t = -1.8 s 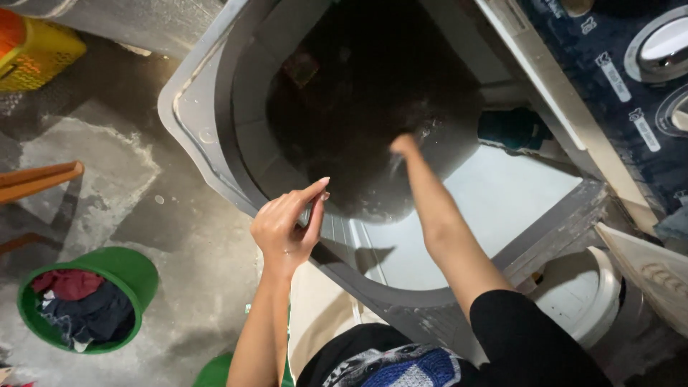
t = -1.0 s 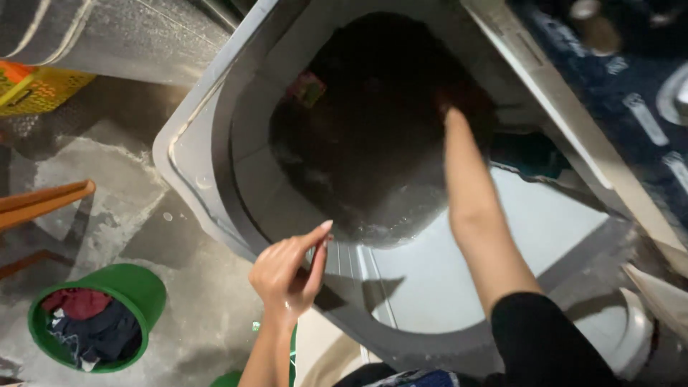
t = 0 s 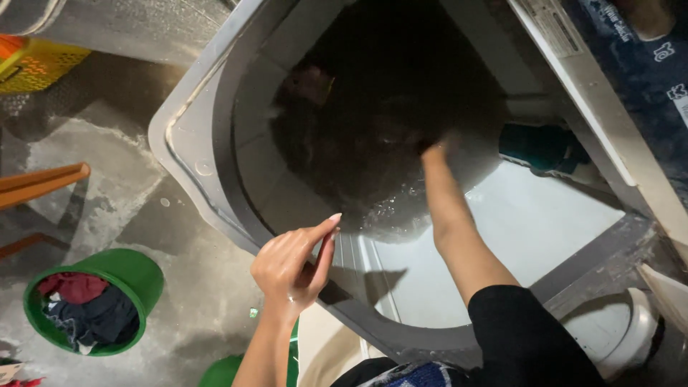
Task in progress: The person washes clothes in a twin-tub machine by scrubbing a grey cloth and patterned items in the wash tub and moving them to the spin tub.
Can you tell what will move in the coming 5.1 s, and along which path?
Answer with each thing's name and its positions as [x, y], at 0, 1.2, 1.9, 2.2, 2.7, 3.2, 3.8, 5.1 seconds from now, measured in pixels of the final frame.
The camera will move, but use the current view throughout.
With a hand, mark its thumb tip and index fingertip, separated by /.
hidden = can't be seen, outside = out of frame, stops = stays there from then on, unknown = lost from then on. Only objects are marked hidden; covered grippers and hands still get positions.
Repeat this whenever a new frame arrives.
light grey cloth with yellow print: hidden hidden hidden hidden [557, 376] [557, 376] [557, 376] [573, 327]
left hand: [330, 230]/[332, 216] [328, 228]/[332, 213] [327, 228]/[329, 215] [328, 228]/[329, 219] [376, 242]/[390, 227] [407, 245]/[423, 245] [355, 222]/[348, 208] [587, 346]/[634, 334]
right hand: [409, 111]/[406, 110] [402, 150]/[405, 150] [394, 108]/[394, 110] [416, 96]/[408, 100] [431, 243]/[453, 198] [419, 203]/[410, 215] [479, 298]/[503, 281] [510, 262]/[541, 246]

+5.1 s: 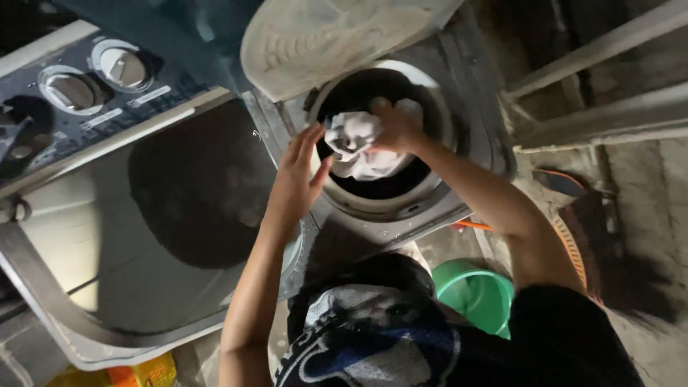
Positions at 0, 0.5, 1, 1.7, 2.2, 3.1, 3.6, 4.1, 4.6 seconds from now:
light grey cloth with yellow print: [368, 142] [396, 150] [375, 158] [379, 172] stops
black garment: [382, 95] [382, 95] [382, 95] [382, 95] [382, 137] [393, 121] [388, 118] [383, 120] [373, 122]
left hand: [332, 162]/[321, 128] [348, 152]/[336, 123] [350, 176]/[342, 155] [350, 169]/[349, 139] [345, 169]/[340, 149] [350, 173]/[348, 154] [351, 174]/[349, 155] [350, 178]/[350, 159] [353, 184]/[350, 164]
right hand: [365, 142]/[368, 106] [418, 138]/[434, 99] [364, 146]/[376, 105] [402, 127]/[413, 109] [337, 171]/[340, 145] [355, 117]/[355, 114] [352, 154]/[338, 117] [359, 123]/[367, 88] [377, 121]/[382, 95]

